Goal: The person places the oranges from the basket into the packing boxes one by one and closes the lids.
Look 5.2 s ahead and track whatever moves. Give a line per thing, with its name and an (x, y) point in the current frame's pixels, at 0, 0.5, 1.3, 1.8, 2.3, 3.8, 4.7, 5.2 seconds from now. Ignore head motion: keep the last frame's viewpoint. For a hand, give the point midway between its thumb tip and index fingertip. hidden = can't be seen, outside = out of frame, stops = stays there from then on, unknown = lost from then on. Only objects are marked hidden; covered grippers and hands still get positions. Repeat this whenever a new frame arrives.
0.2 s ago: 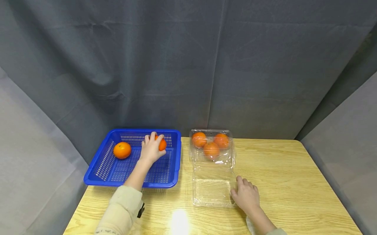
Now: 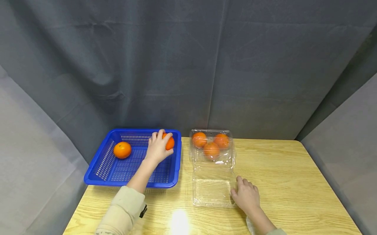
reddish orange: (166, 142) (183, 147) (209, 168) (218, 178) (221, 181) stops
left hand: (178, 141) (195, 147) (221, 170) (227, 180) (231, 183) (233, 185) (224, 178) (214, 170)

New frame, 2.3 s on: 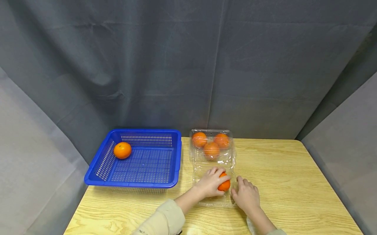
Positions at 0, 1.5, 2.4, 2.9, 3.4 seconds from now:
left hand: (232, 183) (233, 185) (224, 178) (214, 170) (196, 157)

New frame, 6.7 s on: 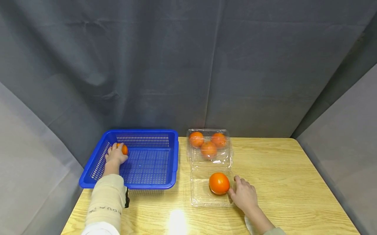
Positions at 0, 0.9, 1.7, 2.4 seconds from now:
lighter orange with green stem spot: (120, 151) (123, 156) (126, 158) (138, 152)
left hand: (132, 149) (135, 152) (137, 154) (149, 149)

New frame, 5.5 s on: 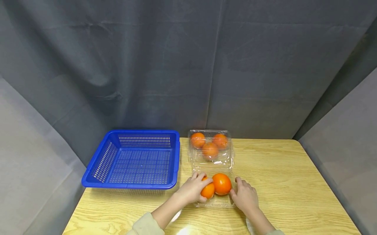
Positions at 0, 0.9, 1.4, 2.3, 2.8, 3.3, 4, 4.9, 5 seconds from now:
left hand: (214, 188) (215, 191) (215, 190) (203, 144) (201, 141) (202, 141) (203, 141) (203, 152) (204, 153)

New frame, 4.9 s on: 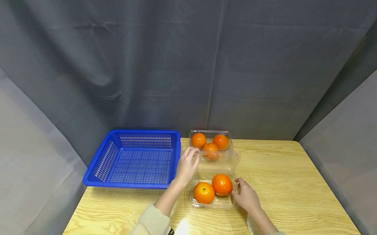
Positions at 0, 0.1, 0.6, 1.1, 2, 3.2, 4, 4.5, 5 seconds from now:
left hand: (204, 152) (205, 153) (205, 156) (204, 161) (200, 178) (197, 195) (200, 198) stops
right hand: (237, 184) (237, 184) (237, 184) (244, 176) (245, 178) (244, 194) (241, 197) stops

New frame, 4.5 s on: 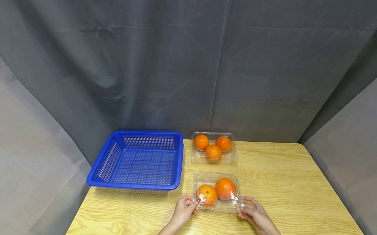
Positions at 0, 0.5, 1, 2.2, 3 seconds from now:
reddish orange: (226, 189) (226, 189) (226, 189) (225, 183) (224, 175)
lighter orange with green stem spot: (207, 196) (207, 196) (207, 196) (207, 189) (207, 181)
clear plastic clamshell box: (217, 192) (217, 192) (217, 191) (217, 186) (217, 178)
left hand: (202, 201) (202, 201) (202, 193) (211, 189) (211, 181)
right hand: (243, 200) (243, 200) (244, 195) (238, 192) (237, 183)

